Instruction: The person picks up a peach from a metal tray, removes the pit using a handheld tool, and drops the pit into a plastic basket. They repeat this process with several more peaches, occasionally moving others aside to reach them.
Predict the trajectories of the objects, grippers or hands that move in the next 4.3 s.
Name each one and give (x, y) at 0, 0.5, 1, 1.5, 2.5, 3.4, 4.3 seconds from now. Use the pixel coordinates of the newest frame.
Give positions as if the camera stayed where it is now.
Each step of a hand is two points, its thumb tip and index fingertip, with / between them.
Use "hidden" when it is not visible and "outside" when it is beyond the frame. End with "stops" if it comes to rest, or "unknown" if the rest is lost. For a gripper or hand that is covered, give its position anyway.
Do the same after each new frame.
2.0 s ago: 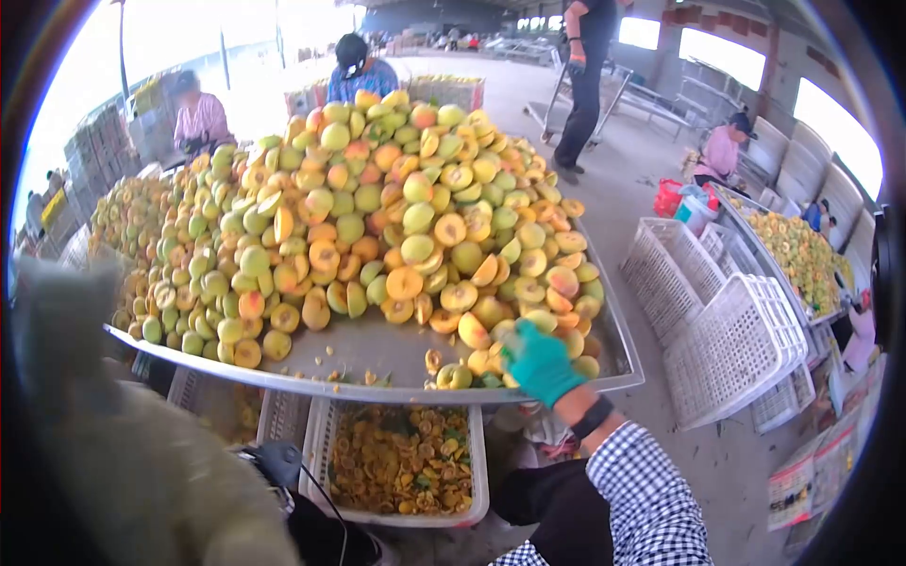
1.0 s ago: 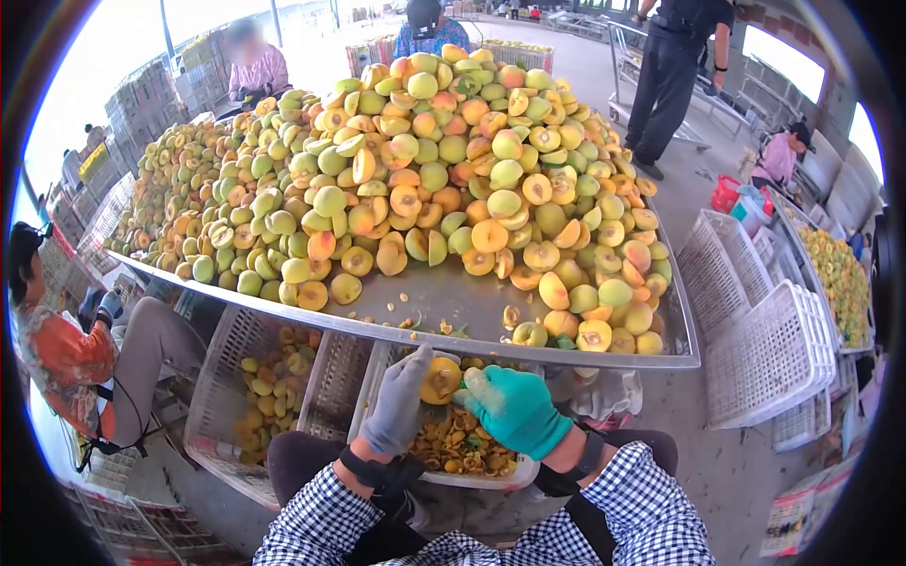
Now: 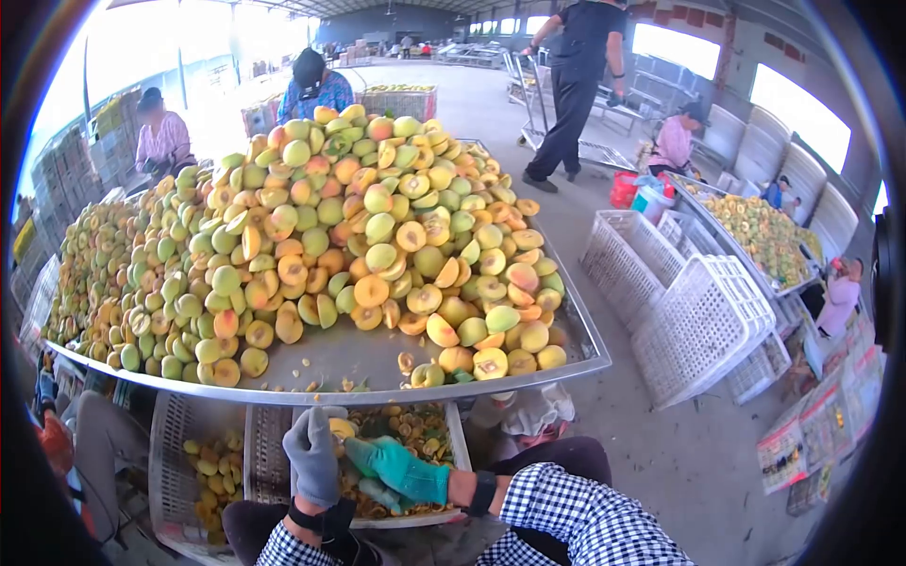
green-handled pitting tool: (348, 444) (372, 423) (347, 428) (391, 439) (404, 427) (355, 452) (361, 460)
yellow peach half: (340, 430) (323, 421) (326, 442) (255, 453) hidden hidden hidden
yellow-orange peach half: (442, 331) (442, 331) (442, 331) (442, 331) (342, 409) (334, 444) (354, 441)
left hand: (317, 409)/(340, 416) (303, 405)/(322, 401) (310, 429)/(322, 424) (244, 444)/(236, 438) (321, 384)/(348, 383) (326, 416)/(340, 424) (342, 416)/(356, 421)
right hand: (348, 440)/(353, 475) (372, 436)/(377, 447) (351, 444)/(352, 429) (397, 450)/(397, 446) (416, 446)/(418, 433) (354, 466)/(358, 453) (352, 487)/(359, 492)

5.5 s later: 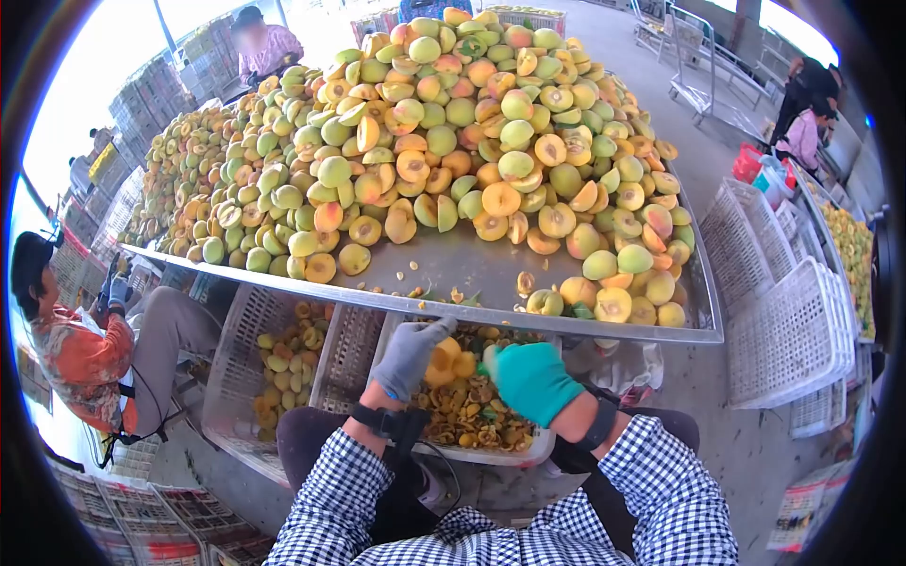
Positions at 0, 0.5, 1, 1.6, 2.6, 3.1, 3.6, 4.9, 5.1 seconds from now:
green-handled pitting tool: (483, 364) (457, 364) (466, 379) (502, 410) (452, 364) (451, 356) (465, 389) (450, 372) (448, 389)
yellow-orange peach half: (442, 362) (431, 362) (270, 395) hidden hidden hidden hidden hidden hidden
orange peach half: (578, 293) (578, 293) (578, 293) (503, 251) (437, 351) (441, 337) (457, 354) (432, 347) (418, 347)
left hand: (448, 319)/(451, 330) (416, 335)/(429, 339) (337, 325)/(319, 310) (513, 261)/(507, 242) (427, 308)/(448, 333) (417, 308)/(444, 310) (450, 319)/(470, 339) (413, 314)/(434, 313) (390, 314)/(410, 313)
right hand: (496, 377)/(503, 368) (462, 389)/(462, 367) (480, 391)/(485, 387) (514, 416)/(515, 408) (455, 373)/(466, 358) (452, 360)/(462, 362) (462, 367)/(458, 413) (470, 383)/(459, 360) (468, 397)/(465, 379)

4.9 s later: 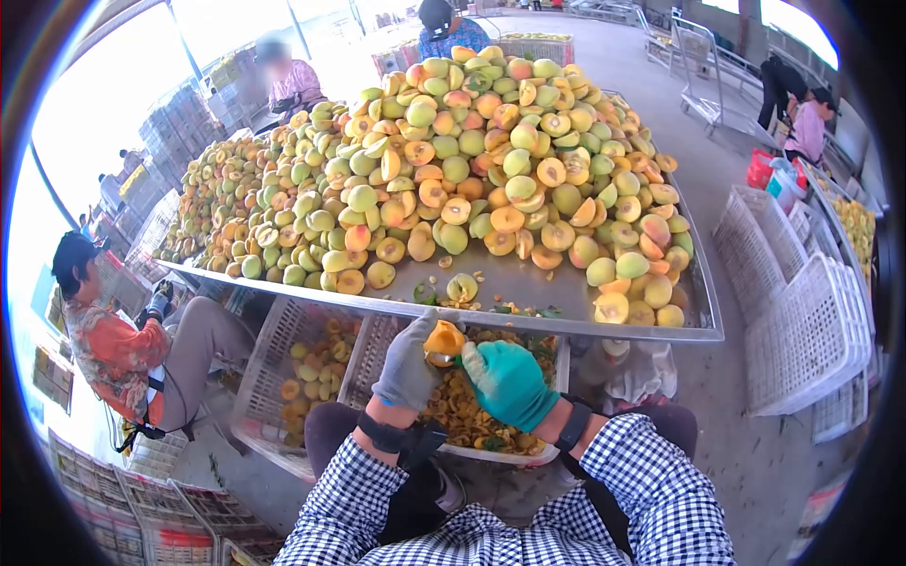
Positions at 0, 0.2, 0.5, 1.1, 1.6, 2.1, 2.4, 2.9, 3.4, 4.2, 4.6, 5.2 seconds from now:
green-handled pitting tool: (456, 361) (455, 377) (502, 369) (506, 321) (463, 348) (454, 356) (465, 367) (473, 381) (490, 345) (488, 358) (504, 371) (540, 307)
orange peach half: (443, 342) (432, 343) (315, 362) hidden hidden hidden hidden hidden hidden hidden hidden hidden
green-yellow peach half: (462, 289) (462, 289) (462, 289) (484, 316) (460, 334) (451, 337) (467, 348) (473, 351) (438, 335) (425, 381) hidden hidden
orange peach half: (507, 219) (507, 219) (507, 219) (507, 219) (507, 219) (507, 219) (507, 219) (507, 219) (507, 219) (507, 219) (507, 219) (503, 255)
left hand: (426, 312)/(445, 313) (407, 313)/(424, 313) (407, 303)/(394, 281) (476, 280)/(508, 292) (443, 300)/(466, 315) (430, 308)/(456, 325) (452, 314)/(477, 335) (466, 313)/(491, 349) (421, 307)/(446, 315) (419, 357)/(426, 356) (430, 264)/(422, 244) (502, 256)/(509, 254)
right hand: (474, 371)/(463, 350) (473, 386)/(470, 369) (516, 372)/(512, 362) (507, 338)/(521, 326) (461, 355)/(469, 358) (456, 354)/(451, 381) (466, 358)/(459, 391) (473, 362)/(465, 405) (485, 363)/(492, 350) (485, 364)/(493, 361) (511, 374)/(514, 371) (536, 329)/(543, 315)

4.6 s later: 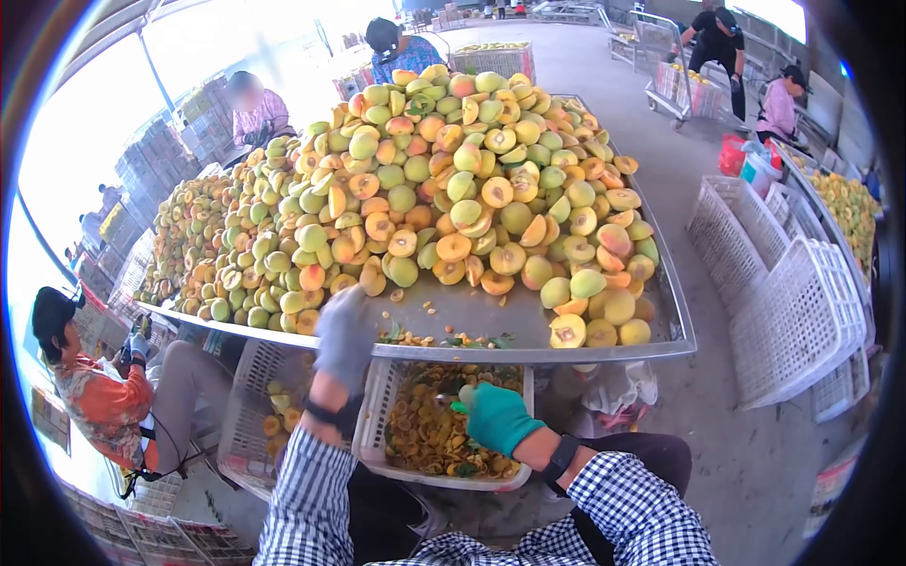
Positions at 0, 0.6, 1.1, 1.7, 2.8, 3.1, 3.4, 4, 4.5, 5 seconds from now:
green-handled pitting tool: (457, 405) (474, 347) (417, 386) (409, 378) (450, 421) (461, 390) (449, 358) (413, 370) (409, 386) (409, 399)
orange peach half: (453, 248) (440, 292) (407, 369) (381, 386) (244, 400) hidden hidden hidden hidden hidden
yellow peach half: hidden hidden (406, 299) (406, 299) (406, 299) (423, 297) (435, 335) (390, 368) (387, 379) (389, 381)
left hand: (368, 307)/(360, 287) (438, 293)/(448, 288) (382, 340)/(404, 354) (379, 376)/(395, 362) (325, 353)/(306, 335) (425, 300)/(412, 291) (415, 325)/(429, 322) (374, 350)/(395, 344) (369, 356)/(386, 354) (373, 366)/(385, 362)
right hand: (464, 407)/(467, 404) (471, 370)/(479, 354) (414, 402)/(426, 394) (412, 391)/(411, 373) (458, 427)/(457, 416) (465, 401)/(466, 384) (450, 376)/(455, 354) (419, 384)/(421, 366) (409, 388)/(419, 382) (410, 405)/(415, 400)

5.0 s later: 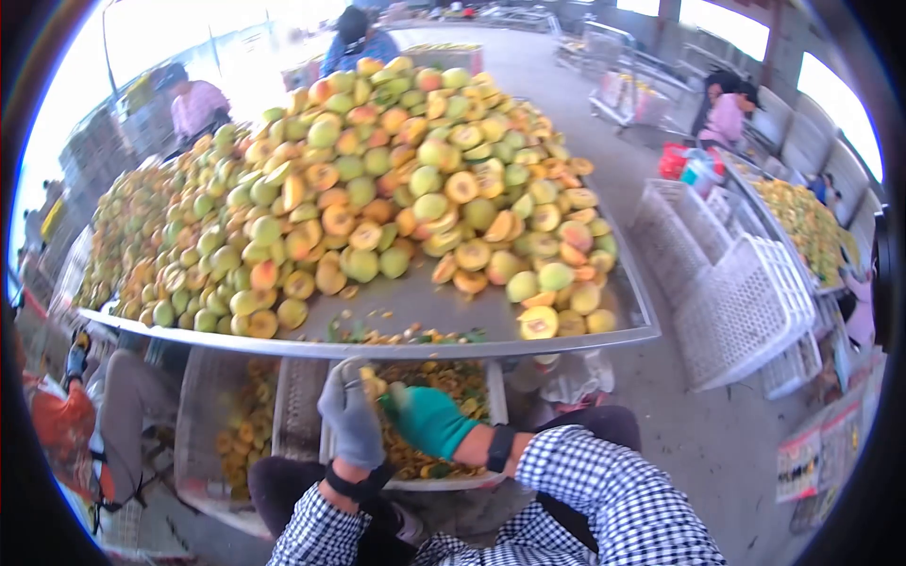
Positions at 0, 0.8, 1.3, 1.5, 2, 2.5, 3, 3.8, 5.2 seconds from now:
green-handled pitting tool: (386, 402) (388, 424) (406, 427) (397, 408) (380, 386) (391, 387) (606, 203) (544, 180) (583, 167)
yellow peach half: (371, 383) (383, 400) (403, 403) (385, 383) (356, 375) (287, 391) hidden hidden hidden
left hand: (352, 368)/(364, 363) (380, 370)/(398, 381) (396, 366)/(420, 388) (363, 348)/(393, 361) (332, 355)/(357, 347) (276, 369)/(278, 359) (373, 217)/(368, 200) (486, 194)/(477, 178) (350, 319)/(350, 315)
right hand: (389, 408)/(392, 402) (374, 455)/(388, 457) (395, 453)/(412, 456) (399, 445)/(415, 443) (393, 406)/(386, 387) (400, 409)/(400, 390) (597, 212)/(600, 197) (540, 192)/(539, 179) (582, 175)/(583, 173)

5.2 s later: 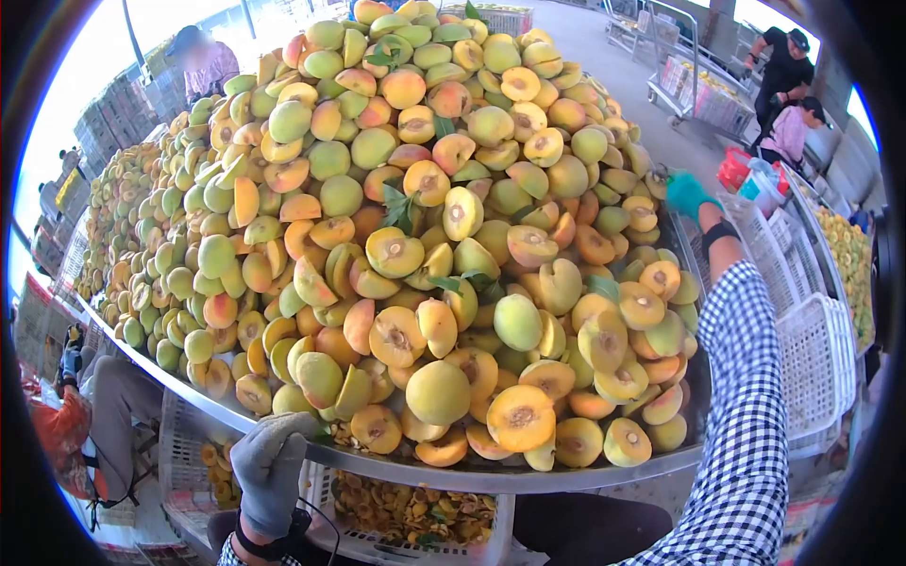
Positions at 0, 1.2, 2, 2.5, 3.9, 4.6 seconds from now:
green-handled pitting tool: (665, 178) (674, 419) outside (370, 532) (378, 534) outside
yellow peach half: hidden (602, 487) (315, 544) (308, 543) (338, 551) (358, 562)
left hand: (299, 439)/(302, 426) outside/(495, 521) (286, 527)/(323, 515) (271, 518)/(306, 505) (316, 524)/(340, 522) (347, 544)/(363, 541)
right hand: (662, 190)/(663, 187) (646, 457)/(605, 470) outside (376, 552)/(377, 529) (386, 536)/(383, 526) outside

